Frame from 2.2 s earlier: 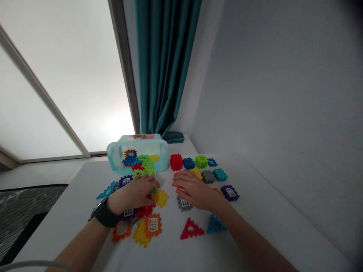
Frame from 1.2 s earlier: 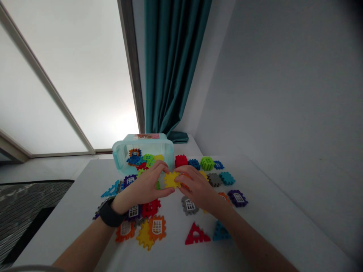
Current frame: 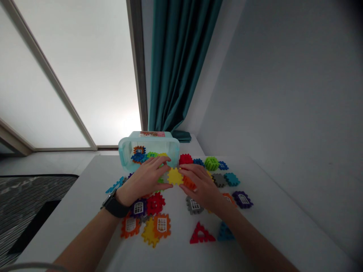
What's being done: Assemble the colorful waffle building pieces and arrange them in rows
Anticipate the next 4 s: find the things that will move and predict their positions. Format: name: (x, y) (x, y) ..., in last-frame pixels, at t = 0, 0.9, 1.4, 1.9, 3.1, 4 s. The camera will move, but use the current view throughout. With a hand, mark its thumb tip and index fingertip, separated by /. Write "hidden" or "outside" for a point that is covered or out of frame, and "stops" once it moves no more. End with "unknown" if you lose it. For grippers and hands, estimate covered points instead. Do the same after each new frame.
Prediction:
yellow square waffle piece: (175, 177) (177, 176) (182, 177) (181, 179) (185, 177) (184, 176)
left hand: (171, 185)/(170, 172) (172, 185)/(172, 171) (172, 176)/(172, 175) (175, 185)/(179, 170) (180, 174)/(179, 181) (178, 174)/(174, 179)
right hand: (182, 184)/(178, 174) (185, 185)/(181, 177) (186, 176)/(182, 163) (184, 175)/(186, 173) (189, 178)/(186, 179) (190, 174)/(189, 177)

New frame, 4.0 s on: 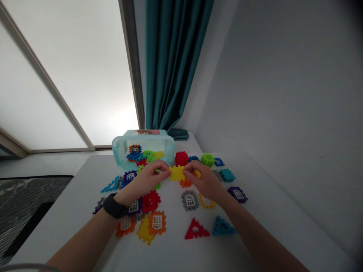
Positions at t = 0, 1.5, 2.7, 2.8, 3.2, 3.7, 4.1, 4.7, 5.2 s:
yellow square waffle piece: (178, 173) (201, 173) stops
lime green square waffle piece: (152, 160) (152, 160) (152, 160) (152, 160) (152, 160) (152, 160) (152, 160) (152, 160) (151, 168)
left hand: (172, 171)/(168, 177) (175, 183)/(178, 173) (174, 184)/(179, 176) (175, 184)/(179, 177) (175, 185)/(180, 178) (174, 186)/(180, 181) (172, 191)/(176, 188) (134, 196)/(140, 188) (128, 198)/(132, 188)
right hand: (184, 172)/(183, 175) (207, 180)/(203, 173) (207, 180)/(203, 171) (207, 180)/(203, 172) (207, 181)/(203, 173) (207, 183)/(203, 177) (196, 186)/(188, 179) (157, 191)/(152, 187) (147, 176)/(146, 164)

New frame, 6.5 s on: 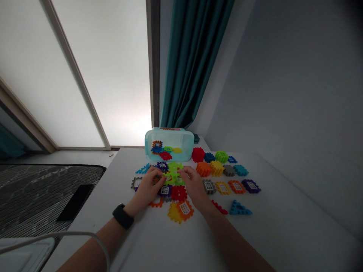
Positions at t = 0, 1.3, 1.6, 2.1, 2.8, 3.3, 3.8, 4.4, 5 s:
lime green four-hole waffle piece: (172, 178) (171, 179) (170, 179) (168, 175) (169, 178) (171, 177) (183, 174) (213, 169) (212, 159)
left hand: (164, 177)/(163, 180) (168, 189)/(167, 172) (167, 187)/(165, 174) (165, 182)/(164, 169) (165, 184)/(165, 172) (167, 184)/(166, 172) (180, 183)/(178, 169) (207, 169)/(205, 174) (208, 156)/(205, 164)
right hand: (179, 170)/(180, 176) (175, 187)/(173, 175) (176, 188)/(173, 172) (177, 184)/(172, 174) (177, 183)/(172, 178) (178, 185)/(171, 179) (191, 182)/(186, 174) (222, 171)/(216, 167) (220, 158)/(217, 160)

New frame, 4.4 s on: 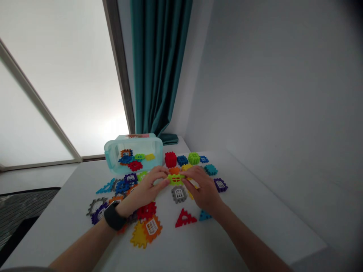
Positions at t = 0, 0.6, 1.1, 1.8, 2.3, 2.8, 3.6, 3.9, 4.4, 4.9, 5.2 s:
lime green four-hole waffle piece: (176, 179) (178, 166) (186, 168) (194, 151) (194, 155) stops
left hand: (169, 180)/(170, 185) (172, 165)/(171, 172) (182, 175)/(180, 164) (175, 168)/(178, 159) (175, 170)/(179, 162) (176, 172)/(179, 167) (176, 173)/(180, 166) (176, 174)/(180, 168) (173, 171)/(177, 168) (156, 168)/(159, 166) (134, 176)/(137, 174)
right hand: (184, 180)/(178, 176) (184, 165)/(182, 166) (190, 176)/(189, 170) (198, 156)/(196, 152) (199, 159)/(197, 153) (199, 159)/(196, 153) (198, 160)/(196, 155) (198, 160)/(196, 154) (191, 159)/(187, 155) (173, 171)/(167, 168) (154, 179)/(148, 177)

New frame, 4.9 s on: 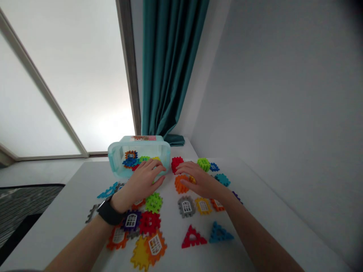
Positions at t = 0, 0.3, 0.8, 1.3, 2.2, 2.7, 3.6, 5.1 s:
blue four-hole waffle piece: (124, 193) (124, 193) (124, 193) (123, 192) (128, 201) (130, 208) (136, 204) (132, 206)
left hand: (163, 177)/(165, 174) (138, 184)/(141, 181) (110, 203)/(116, 193) (114, 206)/(118, 193) (119, 208)/(120, 201) (120, 213)/(121, 205) (124, 217)/(127, 203) (125, 220)/(126, 200)
right hand: (181, 181)/(175, 177) (159, 190)/(153, 186) (127, 204)/(122, 197) (128, 197)/(126, 194) (133, 206)/(133, 198) (140, 216)/(132, 205) (145, 212)/(136, 210) (142, 218)/(133, 210)

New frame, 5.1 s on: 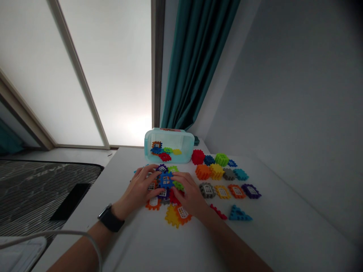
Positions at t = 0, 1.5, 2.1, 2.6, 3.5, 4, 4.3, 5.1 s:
blue four-hole waffle piece: (166, 180) (175, 182) (207, 177) (236, 164) (233, 161) stops
left hand: (162, 188)/(162, 174) (169, 191)/(169, 177) (200, 187)/(200, 169) (190, 178)/(191, 176) stops
right hand: (175, 188)/(169, 180) (181, 190)/(174, 183) (215, 185)/(207, 178) (241, 173)/(238, 165) (240, 166)/(235, 161) (237, 168)/(233, 163) stops

